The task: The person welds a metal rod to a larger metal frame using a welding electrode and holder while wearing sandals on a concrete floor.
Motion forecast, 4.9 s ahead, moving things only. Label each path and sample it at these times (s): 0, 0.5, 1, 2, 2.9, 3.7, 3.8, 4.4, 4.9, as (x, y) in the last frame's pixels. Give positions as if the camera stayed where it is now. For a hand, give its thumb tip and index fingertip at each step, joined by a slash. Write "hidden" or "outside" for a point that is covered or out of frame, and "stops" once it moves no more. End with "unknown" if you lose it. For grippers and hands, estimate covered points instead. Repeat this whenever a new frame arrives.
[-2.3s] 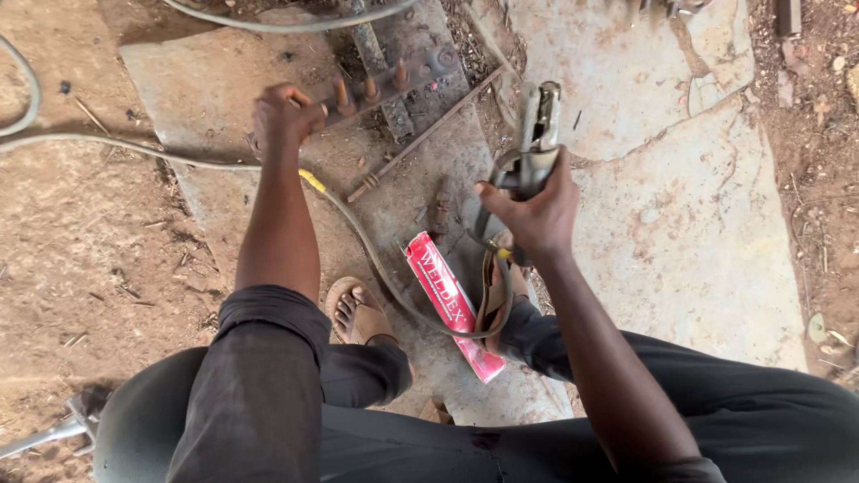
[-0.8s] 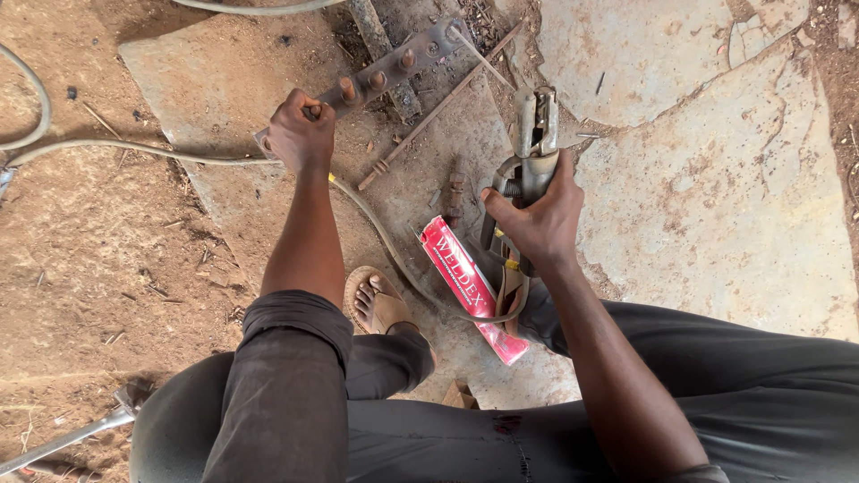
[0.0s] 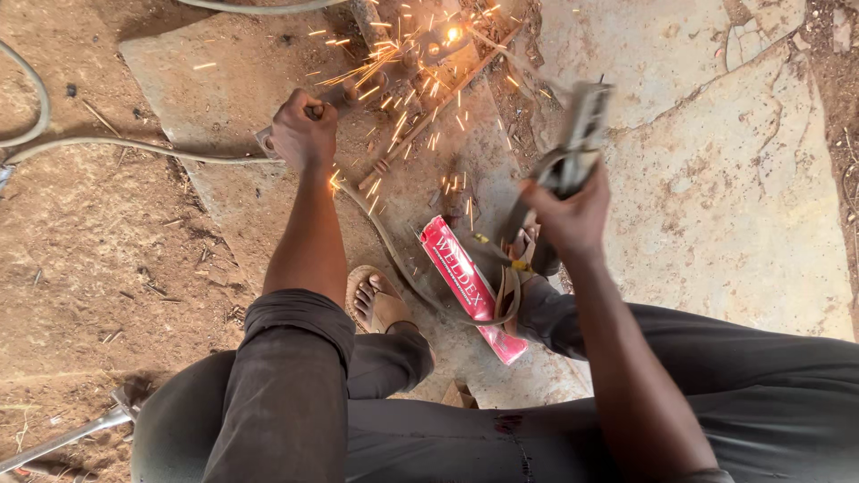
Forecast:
welding electrode holder with rod: (573, 158) (539, 163) (542, 162) (542, 158) stops
right hand: (529, 181)/(559, 159) (493, 189)/(531, 163) (495, 189)/(531, 163) (497, 186)/(532, 159) (494, 182)/(532, 156) (496, 180)/(531, 150) stops

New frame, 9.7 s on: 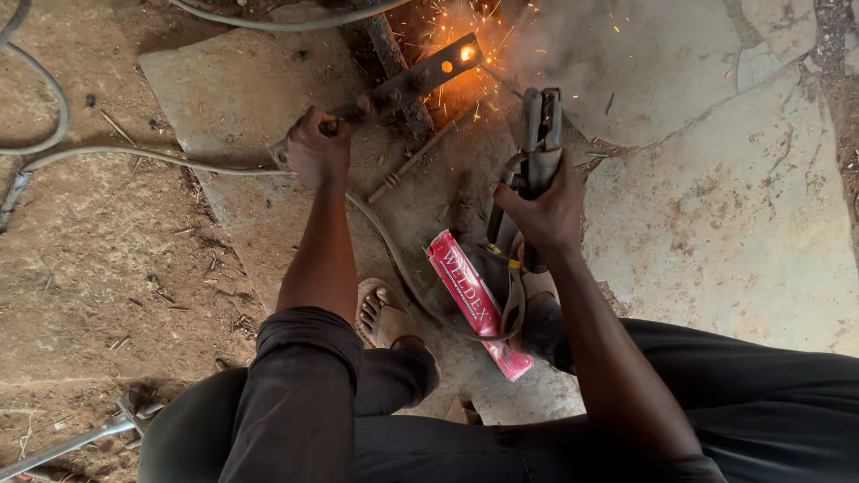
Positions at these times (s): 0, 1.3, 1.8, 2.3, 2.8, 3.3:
welding electrode holder with rod: (541, 161) (547, 158) (577, 144) (665, 187) (715, 210) (705, 219)
flat metal bar with rusty pegs: (376, 101) (375, 102) (379, 103) (385, 110) (377, 141) (377, 141)
short rusty metal pin with collar: (466, 209) (466, 209) (466, 209) (466, 209) (516, 178) (583, 60)
left hand: (336, 123)/(333, 125) (338, 123)/(333, 127) (334, 123)/(333, 128) (342, 130)/(340, 129) (493, 225)/(470, 209) (492, 159)/(488, 142)
right hand: (500, 186)/(533, 159) (504, 185)/(538, 163) (535, 173)/(573, 138) unknown

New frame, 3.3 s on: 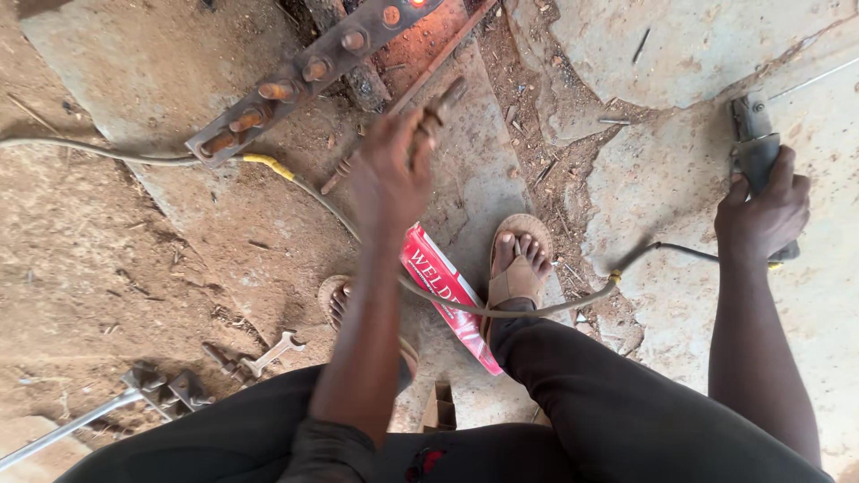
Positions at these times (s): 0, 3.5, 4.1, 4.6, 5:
welding electrode holder with rod: (761, 164) (737, 170) (733, 186) (726, 178) (730, 179)
short rusty metal pin with collar: (436, 110) hidden outside outside outside
right hand: (744, 190)/(783, 158) (725, 195)/(755, 160) (714, 197)/(750, 169) stops

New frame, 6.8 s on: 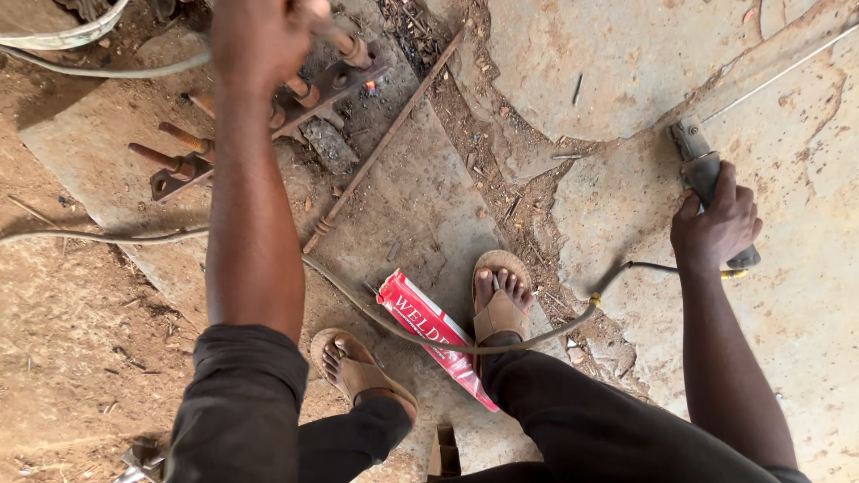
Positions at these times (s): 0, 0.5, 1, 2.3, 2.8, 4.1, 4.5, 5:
welding electrode holder with rod: (706, 181) (711, 179) (724, 179) (737, 179) (741, 184) (735, 184) (740, 184) (699, 162)
flat metal bar with rusty pegs: (282, 121) (282, 121) (282, 121) (214, 181) (212, 188) (302, 141) (274, 133) (275, 132)
short rusty metal pin with collar: (342, 42) (353, 153) (230, 316) (224, 350) stops
left hand: (308, 2)/(295, 2) (293, 160)/(310, 180) (230, 338)/(237, 332) (99, 177)/(107, 202) (120, 168)/(113, 187) (207, 202)/(201, 211) (183, 131)/(184, 160) (172, 126)/(192, 161)
right hand: (695, 204)/(725, 168) (697, 197)/(722, 169) (711, 197)/(740, 173) (723, 196)/(758, 158) (729, 202)/(762, 164) (725, 210)/(759, 173) (728, 208)/(768, 172) (404, 154)/(390, 127)

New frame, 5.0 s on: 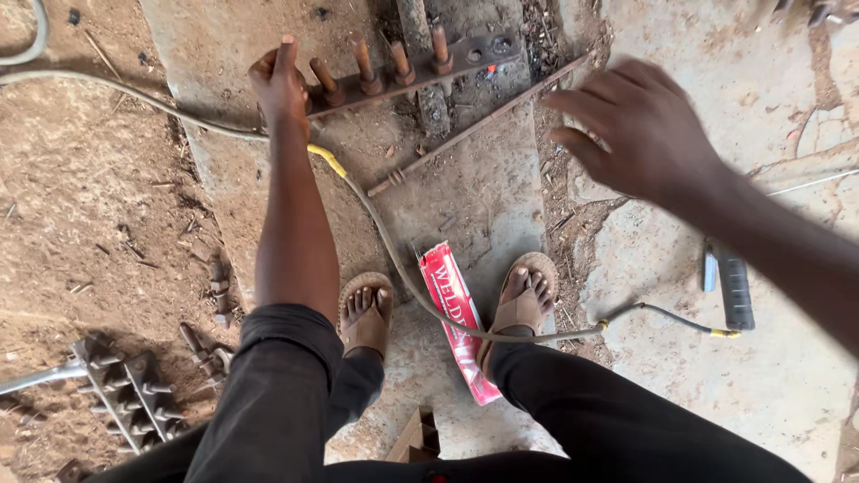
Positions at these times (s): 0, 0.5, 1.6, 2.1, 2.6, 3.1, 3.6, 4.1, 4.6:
flat metal bar with rusty pegs: (389, 82) (395, 94) (421, 84) (421, 87) (437, 106) (423, 69) (427, 83) (421, 52) (444, 87)
left hand: (287, 37)/(287, 77) (308, 88)/(307, 96) (320, 55)/(325, 86) (336, 87)/(332, 102) (355, 107)/(362, 132) (317, 39)/(330, 70) (337, 73)/(346, 82) outside/(311, 29) (388, 100)/(380, 107)
right hand: (566, 128)/(565, 102) (450, 41)/(465, 35) (485, 38)/(493, 36) (477, 36)/(487, 26) (476, 81)/(478, 69) (466, 18)/(479, 15) (472, 33)/(477, 37) outside (505, 149)/(505, 134)

